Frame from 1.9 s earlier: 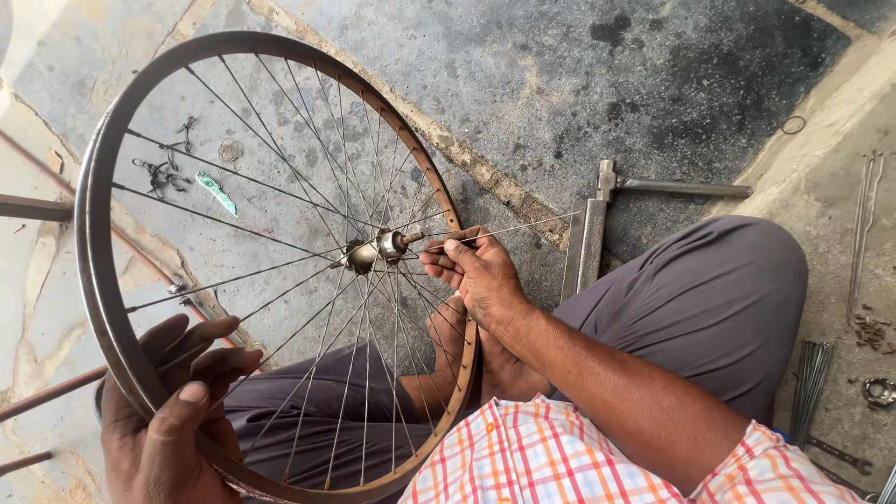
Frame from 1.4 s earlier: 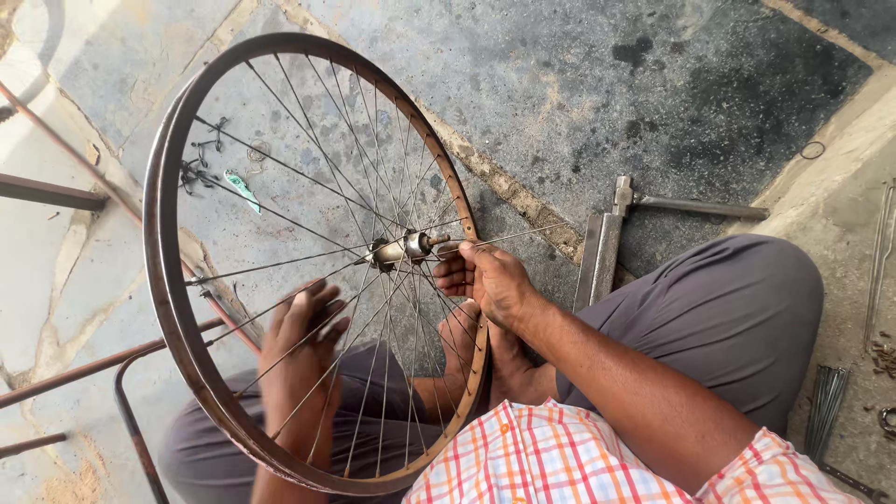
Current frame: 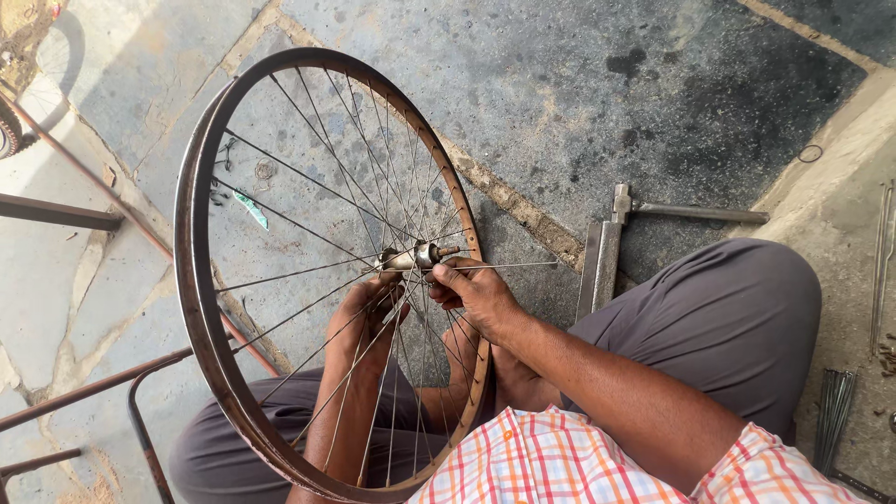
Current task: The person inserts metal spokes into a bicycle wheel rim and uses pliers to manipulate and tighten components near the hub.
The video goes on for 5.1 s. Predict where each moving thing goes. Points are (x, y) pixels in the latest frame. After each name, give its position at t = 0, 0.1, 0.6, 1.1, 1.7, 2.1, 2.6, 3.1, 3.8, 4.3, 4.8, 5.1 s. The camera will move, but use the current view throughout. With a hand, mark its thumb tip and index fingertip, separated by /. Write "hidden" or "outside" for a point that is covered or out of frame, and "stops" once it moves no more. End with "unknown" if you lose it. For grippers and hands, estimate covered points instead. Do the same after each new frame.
thin metal spoke: (483, 266) (480, 267) (393, 272) (352, 273) (327, 288) (319, 298) (315, 283) (318, 268) (317, 265) (309, 275) (329, 330) (305, 312)
left hand: (369, 286)/(385, 279) (368, 278)/(382, 276) (295, 284)/(295, 281) (248, 291)/(251, 286) (255, 308)/(257, 306) (221, 334)/(223, 326) (211, 307)/(213, 299) (327, 266)/(332, 265) (289, 252)/(294, 260) (268, 271)/(277, 270) (251, 377)/(290, 361) (140, 349)/(228, 281)
right hand: (441, 267)/(434, 278) (433, 270)/(429, 286) (453, 283)/(452, 290) (447, 240)/(448, 223) (450, 258)/(441, 249) (459, 257)/(449, 244) (457, 255)/(451, 244) (455, 252)/(452, 241) (456, 249)/(452, 239) (456, 253)/(447, 243) (357, 322)/(360, 273) (363, 284)/(357, 271)

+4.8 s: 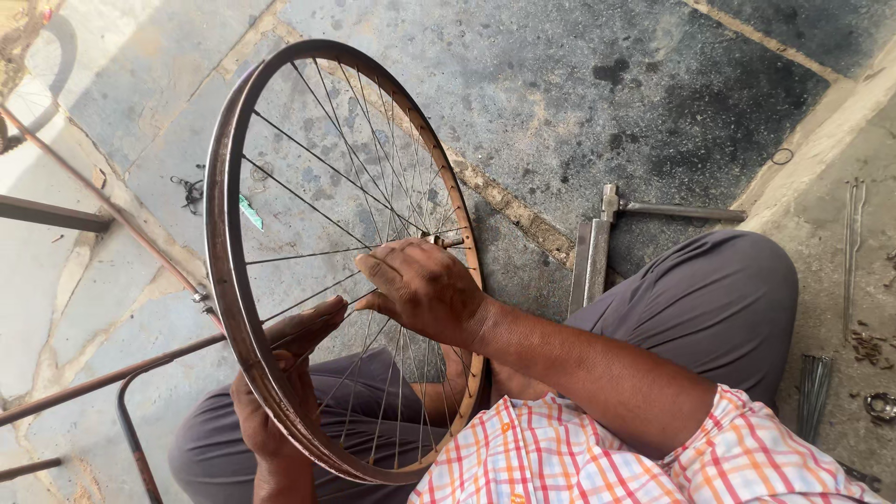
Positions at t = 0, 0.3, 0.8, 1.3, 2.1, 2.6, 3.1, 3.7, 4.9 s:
rusty spoked bicycle wheel: (347, 263) (342, 269) (345, 266) (342, 268) (342, 267) (346, 276) (335, 307) (339, 310) (314, 267)
thin metal spoke: (333, 315) (307, 300) (301, 257) (299, 225) (297, 222) (311, 246) (336, 243) (342, 235) hidden
left hand: (257, 358)/(294, 344) (148, 325)/(234, 264) (209, 253)/(240, 198) (211, 248)/(227, 193) (212, 240)/(237, 189) (231, 233)/(252, 193) (264, 227)/(290, 190) (273, 224)/(294, 186) (303, 261)/(322, 227)
right hand: (360, 309)/(363, 261) (365, 273)/(359, 261) (347, 255)/(351, 253) (342, 238)/(346, 239) (339, 244)/(343, 236) (351, 251)/(350, 243) (353, 253)/(360, 248) (369, 250)/(373, 247) (609, 291)/(609, 278)

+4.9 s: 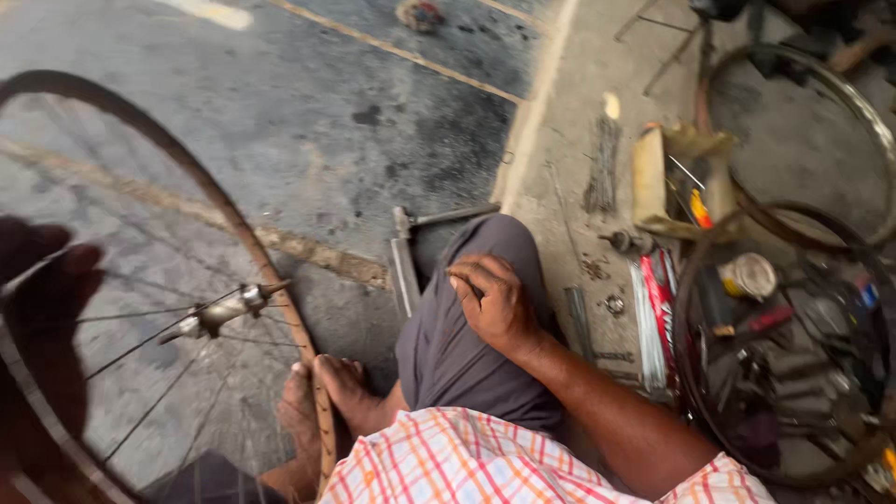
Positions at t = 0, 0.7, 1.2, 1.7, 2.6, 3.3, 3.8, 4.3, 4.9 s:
rusty spoked bicycle wheel: (147, 322) (273, 281) (263, 281) (261, 275) (240, 285) (213, 287) (254, 279) (234, 220) (245, 195)
small spoke nipple: hidden hidden (638, 311) (646, 277) (241, 232) hidden hidden hidden hidden
left hand: (132, 315)/(155, 278) (349, 345)/(353, 342) (355, 348)/(354, 344) (362, 336)/(359, 328) (296, 281)/(274, 226) (272, 282)/(252, 221) (286, 287)/(275, 241) (263, 246)/(271, 217) (287, 235)/(301, 219)
right hand: (453, 286)/(450, 277) (648, 315)/(653, 309) (638, 316)/(643, 316) (646, 281)/(657, 275) (246, 234)/(243, 215) (223, 251)/(206, 233) (245, 249)/(238, 244) (241, 263)/(224, 249) (220, 290)/(250, 257)

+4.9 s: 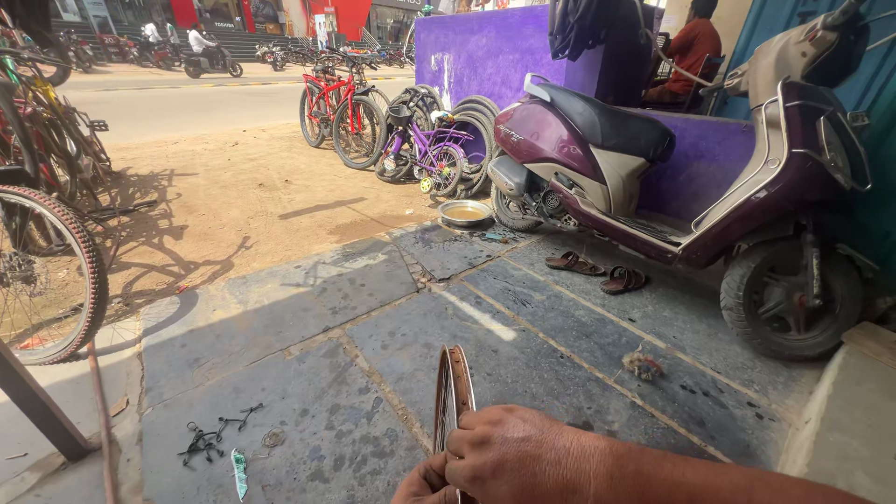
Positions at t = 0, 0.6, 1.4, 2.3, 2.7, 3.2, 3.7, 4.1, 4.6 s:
rusty spoked bicycle wheel: (454, 427) (455, 430) (451, 471) (392, 502) outside outside outside (398, 502) (403, 503)
round metal spoke wrench: hidden hidden hidden hidden outside outside (429, 491) (405, 491) (411, 484)
left hand: (475, 471)/(483, 460) (471, 465)/(483, 452) (438, 481)/(457, 460) outside outside (366, 481)/(374, 463) (356, 476)/(357, 457) stops
right hand: (461, 498)/(482, 480) outside/(478, 487) (456, 487)/(459, 477) outside outside outside outside/(428, 501) outside/(405, 503) outside/(405, 496)

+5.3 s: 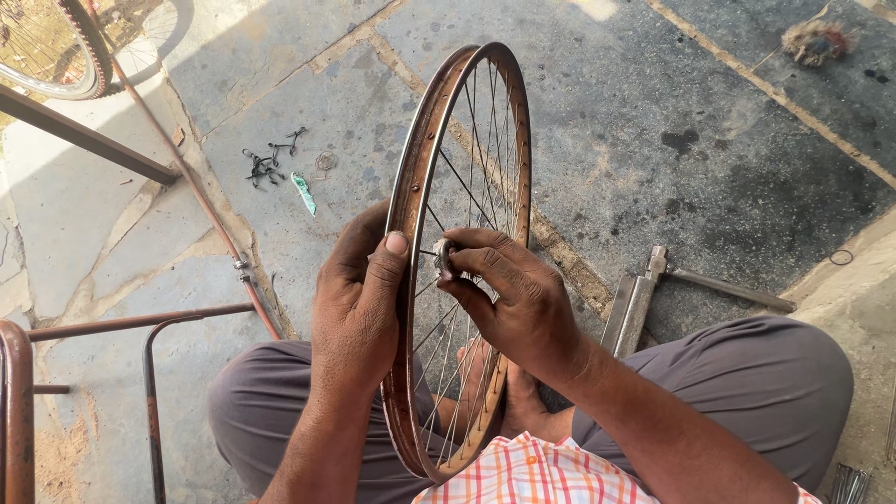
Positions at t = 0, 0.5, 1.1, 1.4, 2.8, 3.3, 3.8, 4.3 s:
rusty spoked bicycle wheel: (458, 263) (454, 275) (465, 280) (465, 282) (471, 296) (474, 285) (472, 264) (477, 253)
round metal spoke wrench: (444, 259) (420, 251) (444, 261) (439, 246) (462, 266) (489, 239) (496, 232) hidden
left hand: (397, 238)/(402, 208) (385, 236)/(397, 207) (408, 243)/(416, 211) (399, 242)/(409, 209) (427, 242)/(439, 217) (440, 233)/(446, 205) (439, 223)/(445, 192) (450, 221)/(458, 189)
right hand: (443, 286)/(452, 263) (428, 250)/(414, 234) (419, 259)/(442, 233) (436, 264)/(435, 242) (456, 276)/(441, 240) (467, 248)/(491, 227) (473, 235)/(498, 223) (472, 217)/(487, 196)

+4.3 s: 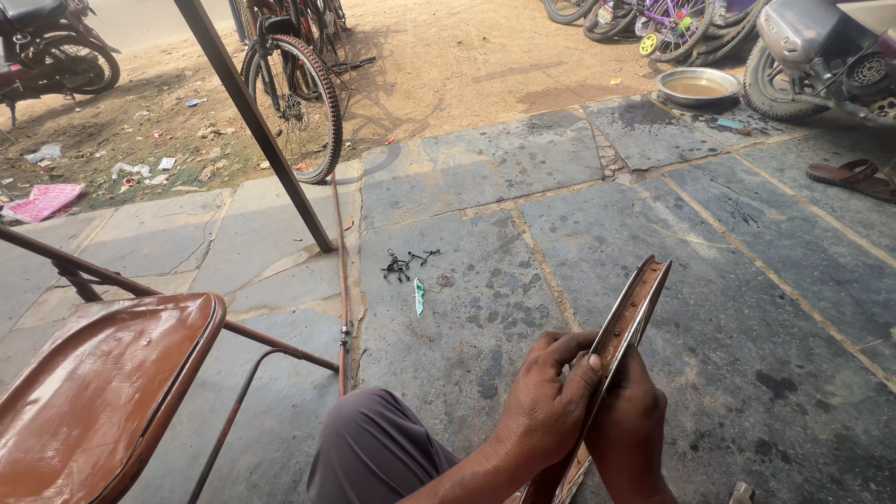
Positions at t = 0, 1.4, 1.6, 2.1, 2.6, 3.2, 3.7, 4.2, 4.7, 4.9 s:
rusty spoked bicycle wheel: (602, 392) (599, 393) (595, 387) (601, 394) (584, 409) (596, 408) (594, 408) (587, 422) stops
round metal spoke wrench: hidden hidden hidden hidden (581, 394) (598, 387) (596, 389) (591, 394) (596, 395) hidden
left hand: (593, 358)/(596, 340) (588, 358)/(592, 340) (584, 354)/(588, 338) (584, 357)/(588, 344) (569, 360)/(576, 343) (585, 362)/(586, 343) (581, 366)/(585, 350) (572, 372)/(574, 353) (571, 390)/(585, 344) (575, 392)/(587, 345)
right hand: (586, 369)/(601, 358) (593, 363)/(613, 370) (592, 391)/(598, 381) (582, 377)/(581, 363) (582, 410)/(581, 396) (578, 387)/(598, 380) (587, 400)/(611, 387) (568, 400)/(588, 393) (572, 397)/(601, 380) (570, 377)/(579, 360)

